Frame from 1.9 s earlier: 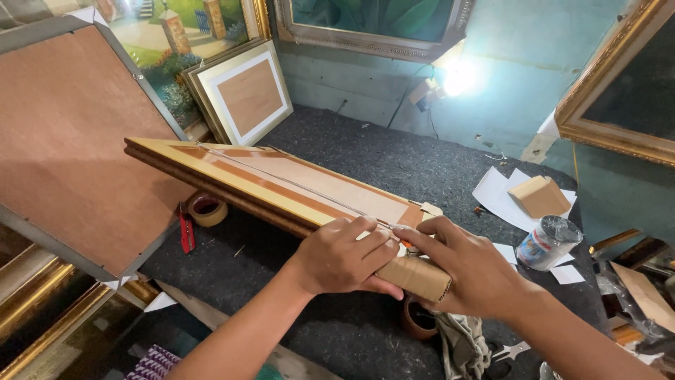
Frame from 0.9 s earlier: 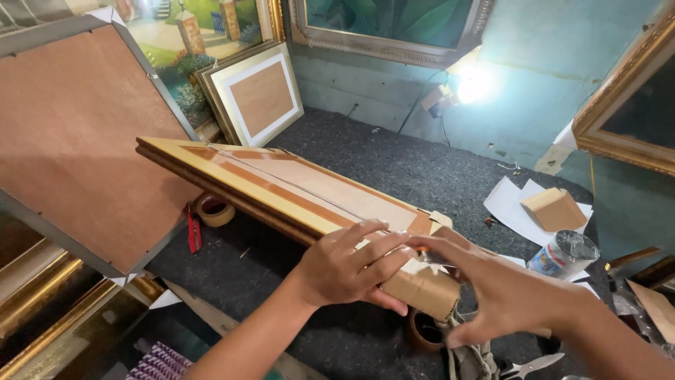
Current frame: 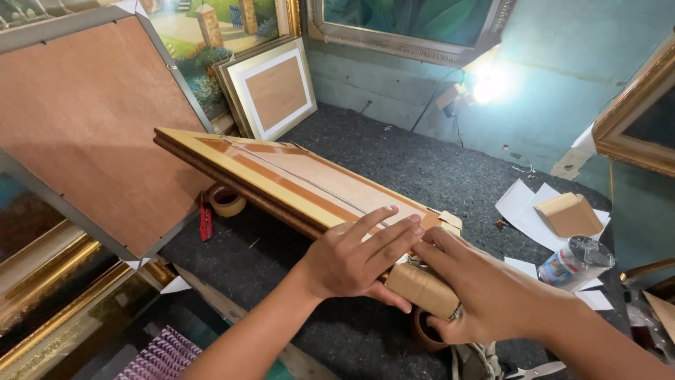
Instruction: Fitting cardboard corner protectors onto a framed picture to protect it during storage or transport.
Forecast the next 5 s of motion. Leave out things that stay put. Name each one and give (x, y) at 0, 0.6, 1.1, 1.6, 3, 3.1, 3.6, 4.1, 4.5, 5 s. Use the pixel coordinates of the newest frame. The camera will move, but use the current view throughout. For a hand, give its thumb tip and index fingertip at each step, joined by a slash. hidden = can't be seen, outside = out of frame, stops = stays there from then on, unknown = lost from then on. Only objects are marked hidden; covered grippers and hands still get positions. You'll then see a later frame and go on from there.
wooden framed picture: (316, 193) (313, 191) (311, 169) (334, 113) (409, 100) (414, 107) (444, 109) (501, 83) (461, 60) (354, 18)
metal stapler with orange tip: hidden hidden (516, 223) (551, 149) (563, 97) (577, 82) (640, 173) (641, 61) outside (488, 34)
cardboard corner protector: (424, 288) (423, 287) (442, 246) (496, 142) (535, 63) (538, 72) (631, 136) outside hidden hidden
left hand: (416, 314)/(420, 232) (413, 316)/(406, 242) (428, 275)/(419, 221) (486, 140)/(479, 122) (562, 33)/(513, 53) (568, 38)/(516, 59) outside outside outside outside
right hand: (427, 323)/(393, 250) (424, 313)/(395, 280) (481, 230)/(481, 191) (518, 136)/(520, 129) (565, 33)/(552, 64) (565, 50)/(551, 83) outside/(658, 151) outside outside outside

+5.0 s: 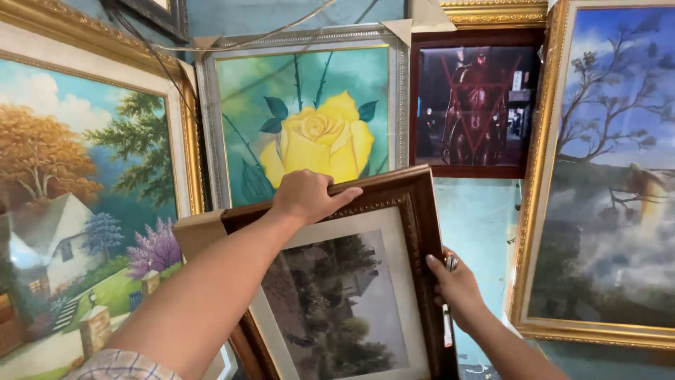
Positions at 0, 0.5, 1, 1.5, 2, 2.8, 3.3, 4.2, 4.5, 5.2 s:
wooden framed picture: (332, 306) (295, 307) (295, 295) (310, 305) (325, 302) (335, 315) (329, 335) (314, 346) (314, 356) outside
metal stapler with orange tip: (448, 296) (396, 310) (472, 373) outside outside outside (391, 349) (424, 334) (435, 329) outside
cardboard corner protector: hidden hidden (352, 359) (381, 378) outside outside outside outside outside outside
cardboard corner protector: outside outside outside outside outside (503, 353) (401, 270) (387, 275) (388, 281) outside
left hand: (359, 191)/(316, 204) (342, 233)/(307, 235) (342, 216)/(330, 218) (354, 218)/(333, 217) (348, 217)/(327, 218) (352, 230)/(326, 235) (361, 253)/(337, 259) (364, 274)/(332, 263) (371, 337)/(338, 275) outside
right hand: (430, 257)/(427, 248) (385, 290)/(384, 284) (457, 354)/(456, 341) outside outside (509, 377)/(516, 375) (418, 298)/(416, 294) (413, 295)/(422, 278) (399, 309)/(416, 282) outside

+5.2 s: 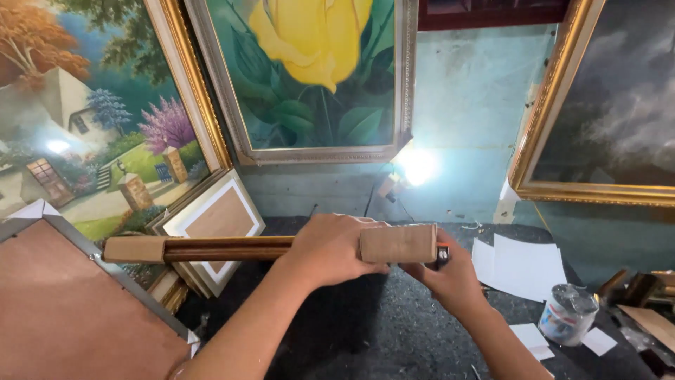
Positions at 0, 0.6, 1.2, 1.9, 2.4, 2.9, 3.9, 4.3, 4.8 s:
wooden framed picture: (274, 250) (295, 307) (293, 313) stops
metal stapler with orange tip: (442, 255) (448, 353) (445, 360) (447, 350) (445, 345) outside (411, 334) (407, 334) (408, 329)
cardboard corner protector: (398, 244) (417, 367) (421, 379) outside outside (422, 373) (424, 375) (423, 377) (420, 372)
left hand: (389, 272)/(390, 237) outside/(413, 327) outside/(412, 356) outside/(416, 361) outside/(414, 362) outside/(417, 354) outside/(412, 350) outside/(412, 354) outside/(414, 354)
right hand: (402, 257)/(409, 245) (416, 369)/(417, 332) (452, 365)/(419, 340) (424, 359)/(410, 339) (423, 366)/(419, 342) (453, 311)/(462, 332) (416, 346)/(405, 321) (412, 349)/(403, 327) (447, 301)/(451, 322)

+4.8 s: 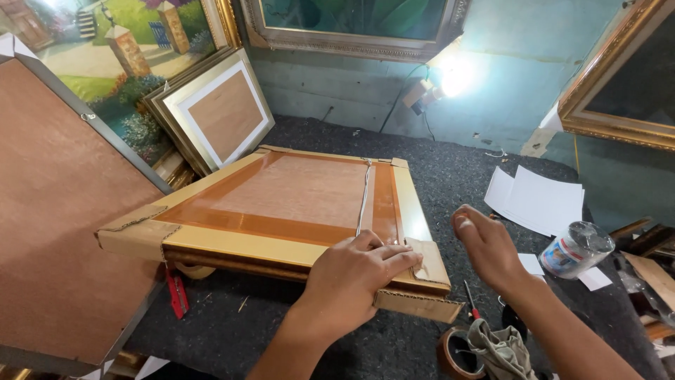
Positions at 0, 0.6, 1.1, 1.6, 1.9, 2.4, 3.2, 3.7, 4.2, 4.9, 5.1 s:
metal stapler with orange tip: (414, 238) (415, 234) (452, 259) (495, 287) (458, 254) (449, 286) (455, 296) (473, 280) (447, 254) (419, 267) (419, 271)
cardboard corner protector: (425, 277) (426, 278) (427, 281) (425, 280) (427, 278) (422, 283) (418, 280) (422, 277) (423, 277) (416, 291) (414, 293)
left hand: (369, 289)/(420, 259) (369, 290)/(418, 256) (372, 301)/(418, 258) (367, 284)/(418, 266) (372, 278)/(422, 269) (378, 292)/(414, 263) (370, 289)/(407, 267) (369, 279)/(418, 274) (366, 286)/(415, 276) (367, 286)/(401, 261) (362, 275)/(424, 245)
right hand: (462, 217)/(460, 238) (425, 262)/(407, 224) (409, 257)/(410, 237) (474, 233)/(472, 248) (457, 285)/(444, 248) (432, 310)/(424, 271) (426, 302)/(424, 268) (459, 248)/(441, 254) (447, 284)/(437, 246) (451, 276)/(417, 253) (443, 266)/(419, 261)

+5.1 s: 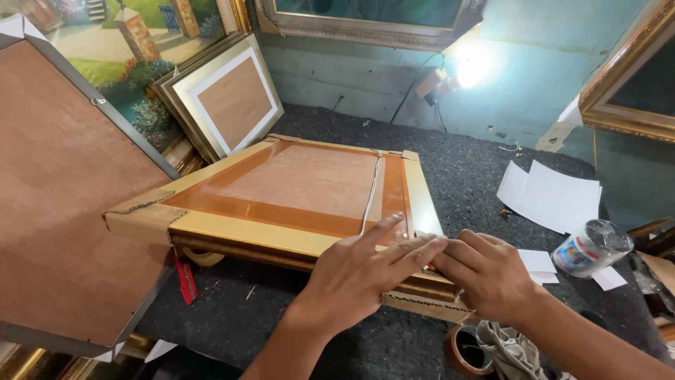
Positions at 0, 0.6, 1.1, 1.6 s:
metal stapler with orange tip: (432, 265) (481, 232) (441, 257) (427, 261)
cardboard corner protector: (427, 287) (436, 276) (432, 281) (426, 285)
left hand: (375, 267)/(441, 239) (372, 265)/(424, 271) (388, 263)/(414, 271) (376, 265)/(406, 268)
right hand: (458, 261)/(433, 255) (489, 226)/(462, 244) (451, 320)/(423, 236) (461, 264)/(417, 243)

